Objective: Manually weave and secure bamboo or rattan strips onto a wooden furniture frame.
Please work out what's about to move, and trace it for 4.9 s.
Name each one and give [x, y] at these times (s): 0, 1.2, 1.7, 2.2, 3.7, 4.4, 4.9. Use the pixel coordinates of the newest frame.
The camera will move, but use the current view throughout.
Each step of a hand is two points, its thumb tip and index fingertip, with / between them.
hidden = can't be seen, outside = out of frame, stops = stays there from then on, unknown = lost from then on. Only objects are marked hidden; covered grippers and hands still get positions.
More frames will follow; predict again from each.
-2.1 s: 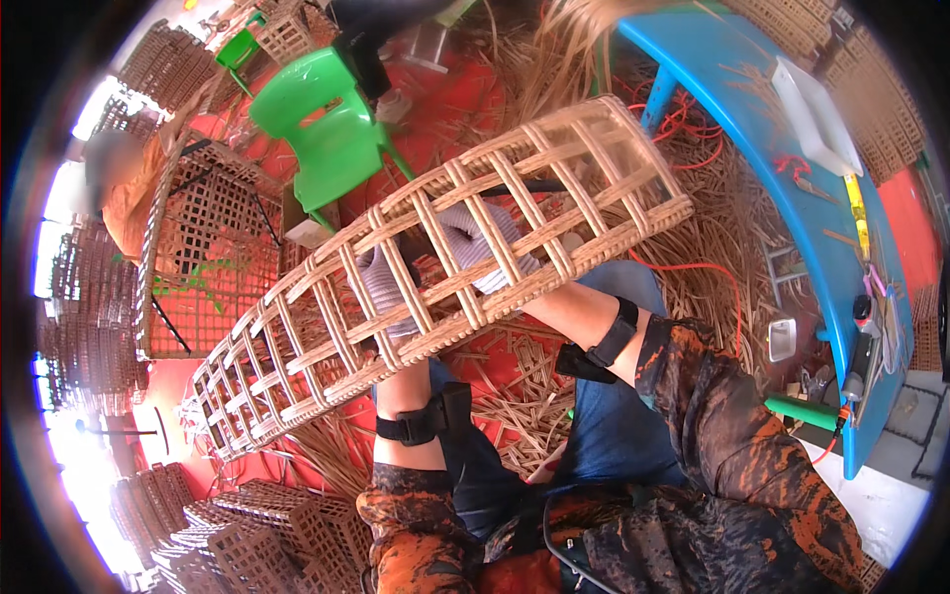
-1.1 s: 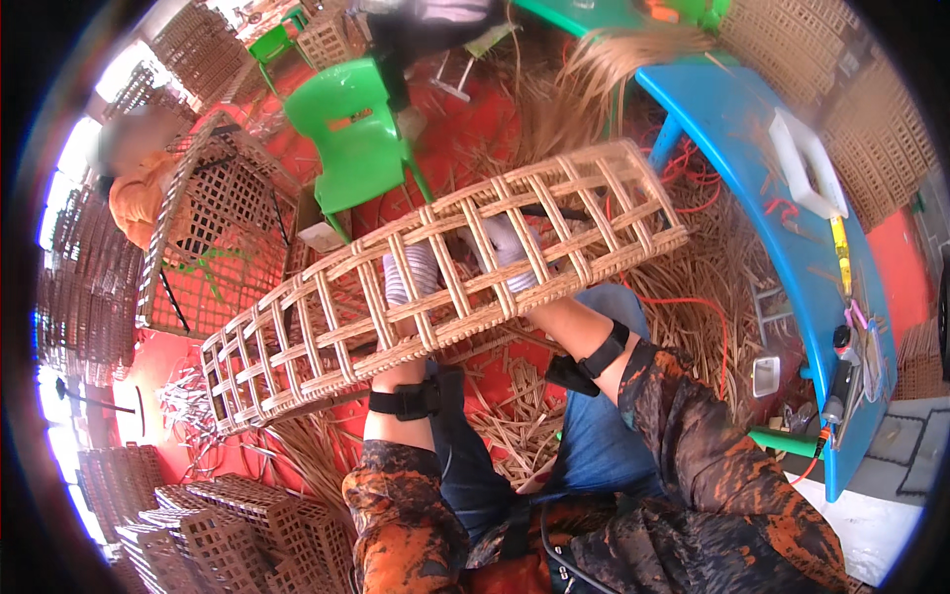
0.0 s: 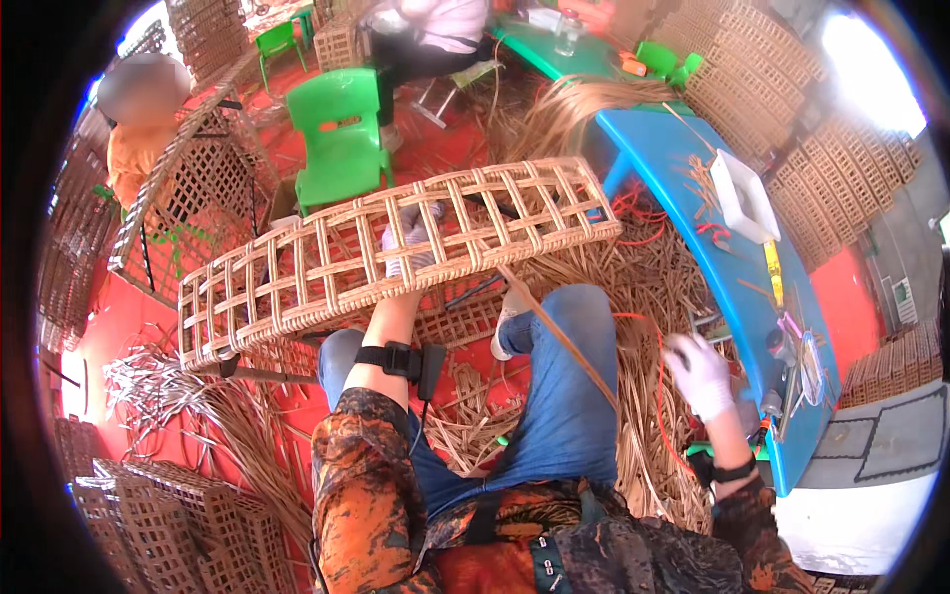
woven rattan furniture frame: [393, 275] [393, 267] [406, 266] [407, 265] [405, 256] [404, 249] [396, 263]
long rattan strip: [572, 345] [542, 361] hidden hidden hidden [458, 327] [488, 356]
left hand: [406, 222]/[399, 209] [412, 234]/[409, 223] [398, 220]/[400, 215] [382, 282]/[381, 280] [399, 216]/[405, 213] [420, 218]/[419, 216] [430, 224]/[428, 223]
right hand: [669, 355]/[674, 342] [435, 365]/[428, 349] [457, 225]/[444, 211] [438, 221]/[433, 209] [444, 216]/[435, 200] [492, 256]/[479, 245] [484, 479]/[484, 467]

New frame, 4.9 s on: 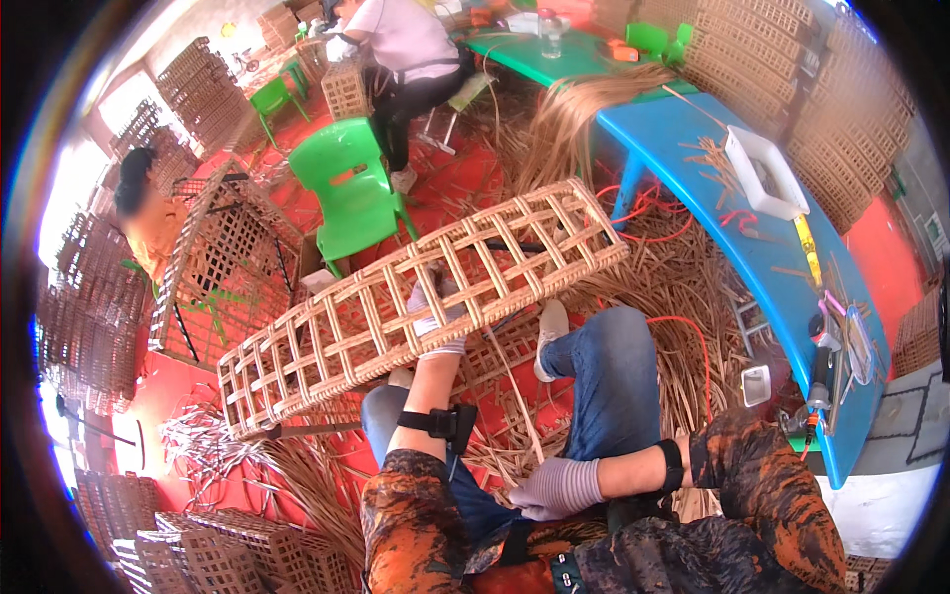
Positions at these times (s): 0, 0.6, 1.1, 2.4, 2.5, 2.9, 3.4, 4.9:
woven rattan furniture frame: [416, 315] [419, 305] [433, 293] [432, 318] [422, 308] [415, 304] [417, 302] [416, 328]
long rattan strip: [517, 394] hidden hidden [648, 347] [644, 344] [648, 361] [646, 395] [583, 419]
left hand: [441, 272]/[440, 270] [390, 288]/[393, 282] [414, 261]/[414, 260] [467, 261]/[455, 248] [456, 268]/[448, 253] [440, 266]/[433, 260] [439, 261]/[433, 253] [429, 261]/[429, 259]
right hand: [525, 510]/[525, 498] [463, 260]/[457, 250] [509, 276]/[500, 270] [778, 399]/[784, 406] [777, 396]/[781, 400] [903, 435]/[873, 446] [794, 398]/[803, 409] [456, 260]/[455, 253]

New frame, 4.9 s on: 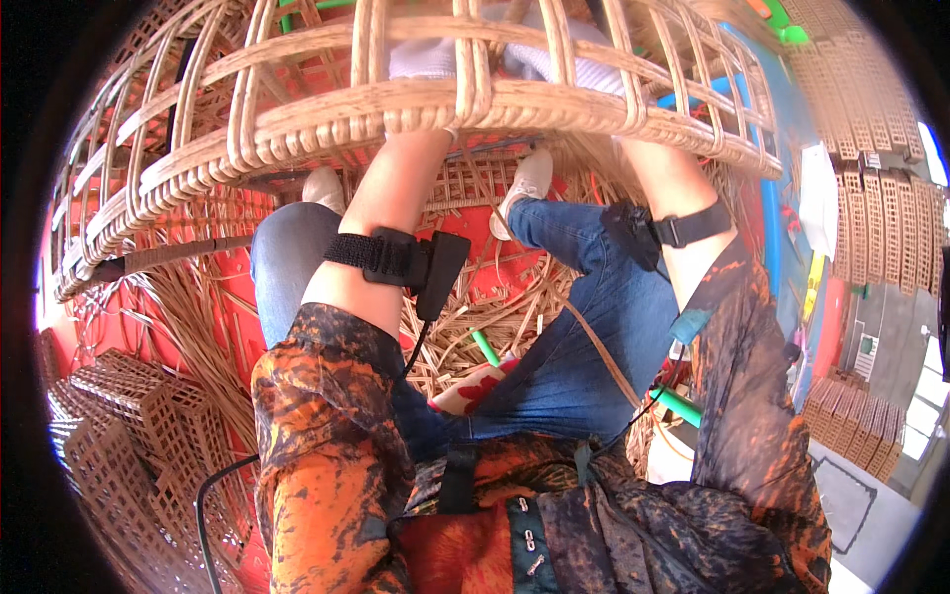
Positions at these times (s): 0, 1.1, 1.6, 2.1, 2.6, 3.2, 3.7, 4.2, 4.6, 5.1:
woven rattan furniture frame: [401, 119] [496, 88] [410, 97] [492, 87] [459, 92] [438, 96] [444, 81] [457, 89] [434, 78] outside
long rattan strip: [601, 349] [613, 231] [564, 269] [620, 255] [629, 238] [584, 293] [610, 270] [609, 332] [750, 240] [575, 264]
left hand: [475, 31]/[469, 30] [506, 60]/[479, 54] [408, 62]/[414, 57] [457, 117]/[441, 107] [537, 75]/[498, 54] [463, 63]/[455, 59] [480, 90]/[469, 80] [513, 73]/[486, 62] [469, 65]/[450, 64] [471, 20]/[466, 26]
right hand: [528, 49]/[527, 39] [693, 407]/[694, 411] [647, 153]/[648, 141] [555, 107]/[554, 96] [692, 405]/[697, 408] [646, 145]/[638, 119] [554, 103]/[548, 87] [597, 460]/[611, 454] [755, 379]/[783, 347] outside

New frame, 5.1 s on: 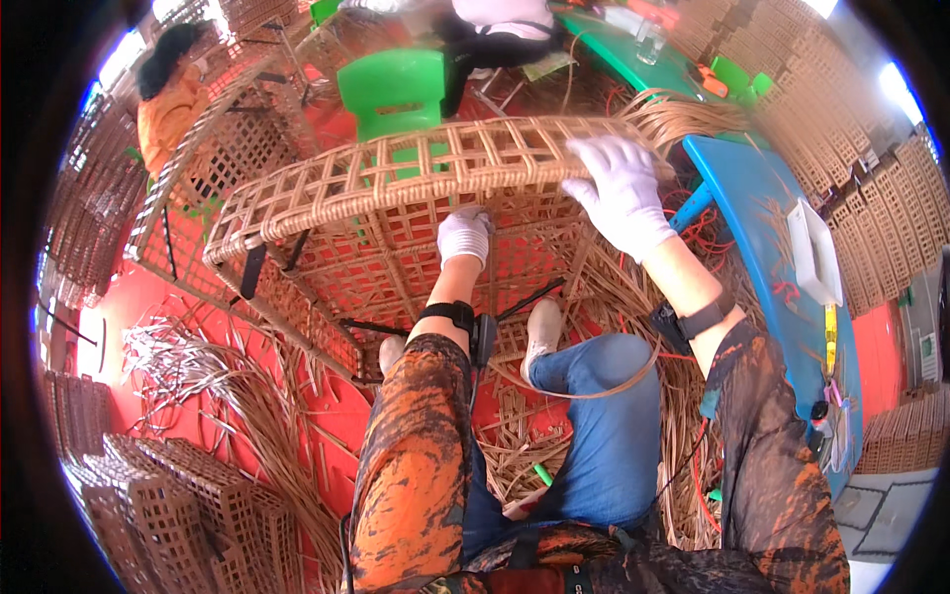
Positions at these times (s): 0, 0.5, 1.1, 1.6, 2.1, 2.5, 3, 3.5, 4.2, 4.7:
woven rattan furniture frame: [423, 238] [434, 242] [432, 214] [446, 164] [429, 180] [429, 180] [425, 194] [428, 195] [429, 185] [425, 186]
long rattan strip: [594, 395] [540, 306] [465, 200] [488, 279] [480, 270] [493, 215] [584, 208] [558, 208] [496, 170] [472, 227]
left hand: [480, 215]/[478, 218] [455, 225]/[457, 227] [443, 236]/[450, 236] [438, 210]/[446, 205] [429, 220]/[439, 215] [445, 174]/[448, 180] [474, 164]/[474, 160] [481, 163]/[487, 169] [479, 162]/[481, 168] [470, 172]/[472, 176]
right hand: [569, 185]/[578, 146] [553, 168]/[565, 133] [532, 133]/[547, 106] [501, 106]/[513, 87] [469, 166]/[466, 177] [493, 192]/[492, 203] [727, 295]/[728, 311] [704, 367]/[706, 362] [501, 169]/[506, 173] [473, 271]/[469, 267]

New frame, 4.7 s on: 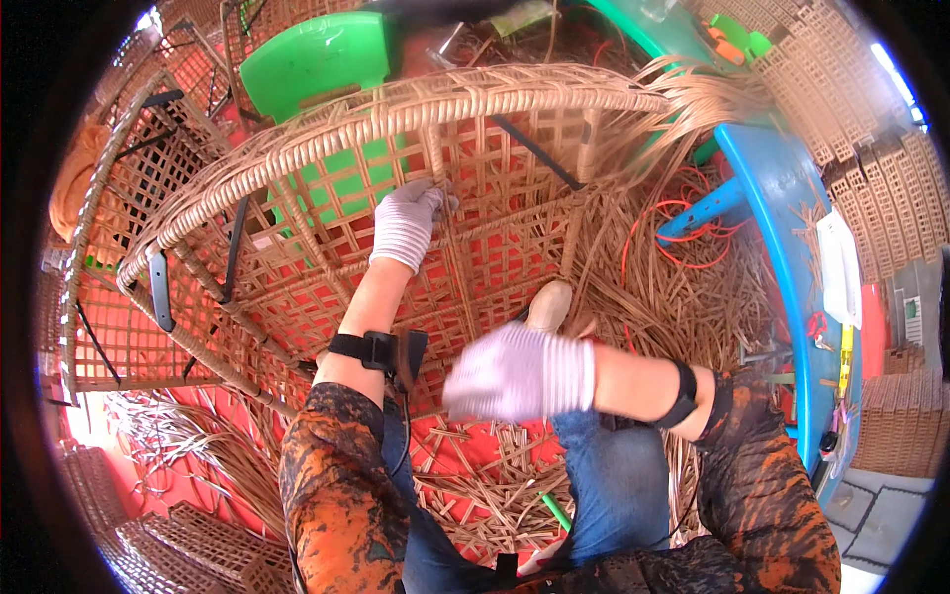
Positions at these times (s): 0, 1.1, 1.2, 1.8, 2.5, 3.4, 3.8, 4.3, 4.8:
long rattan strip: [457, 290] [483, 391] [475, 392] [502, 324] [570, 341] [487, 297] [569, 312] [571, 347] [506, 307]
left hand: [443, 190]/[447, 192] [450, 194]/[461, 194] [445, 195]/[458, 193] [445, 200]/[453, 203] [466, 196]/[463, 191] [456, 208]/[460, 206] [465, 209]/[451, 209] [453, 208]/[452, 207] [452, 210]/[456, 206]
right hand: [471, 379]/[464, 367] outside/[599, 577] outside/[603, 579] [460, 203]/[462, 195] [738, 501]/[736, 488] [483, 228]/[490, 225] [667, 406]/[670, 404] [713, 515]/[714, 506] [556, 236]/[548, 215]

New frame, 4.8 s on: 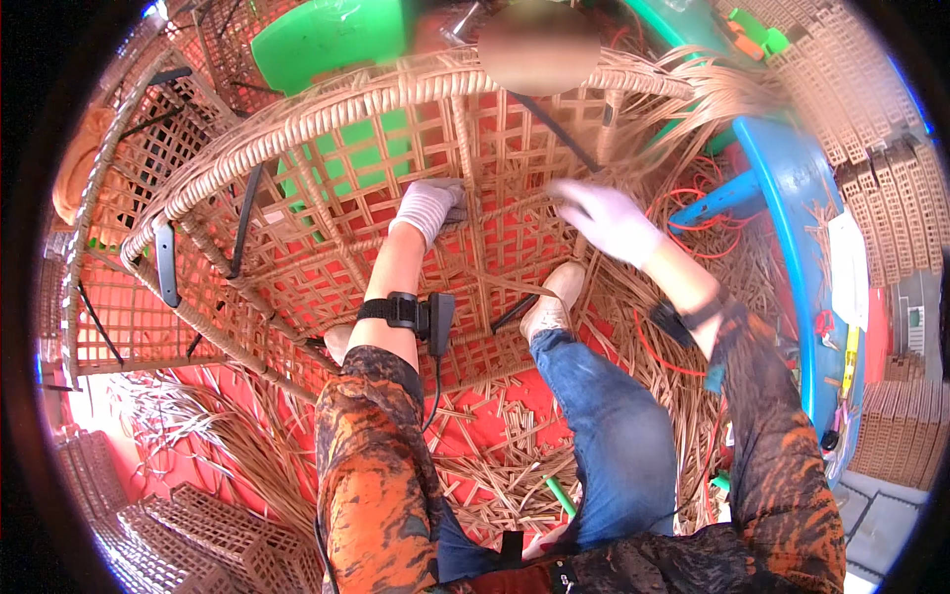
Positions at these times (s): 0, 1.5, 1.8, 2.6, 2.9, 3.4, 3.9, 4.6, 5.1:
long rattan strip: [520, 287] [556, 319] [520, 290] [505, 266] [597, 309] [506, 306] [498, 288] [569, 278] [543, 327]
left hand: [468, 186]/[471, 183] [460, 188]/[464, 181] [457, 195]/[459, 186] [477, 182]/[460, 179] [494, 201]/[467, 188] [459, 198]/[459, 190] [461, 191]/[461, 192] [510, 201]/[476, 203] [468, 209]/[460, 206]
right hand: [575, 216]/[566, 194] [716, 466]/[719, 450] [557, 222]/[549, 202] [543, 267]/[547, 261] [690, 423]/[690, 422] [615, 283]/[608, 262] [483, 199]/[478, 189] [686, 431]/[683, 428] [664, 379]/[661, 371]

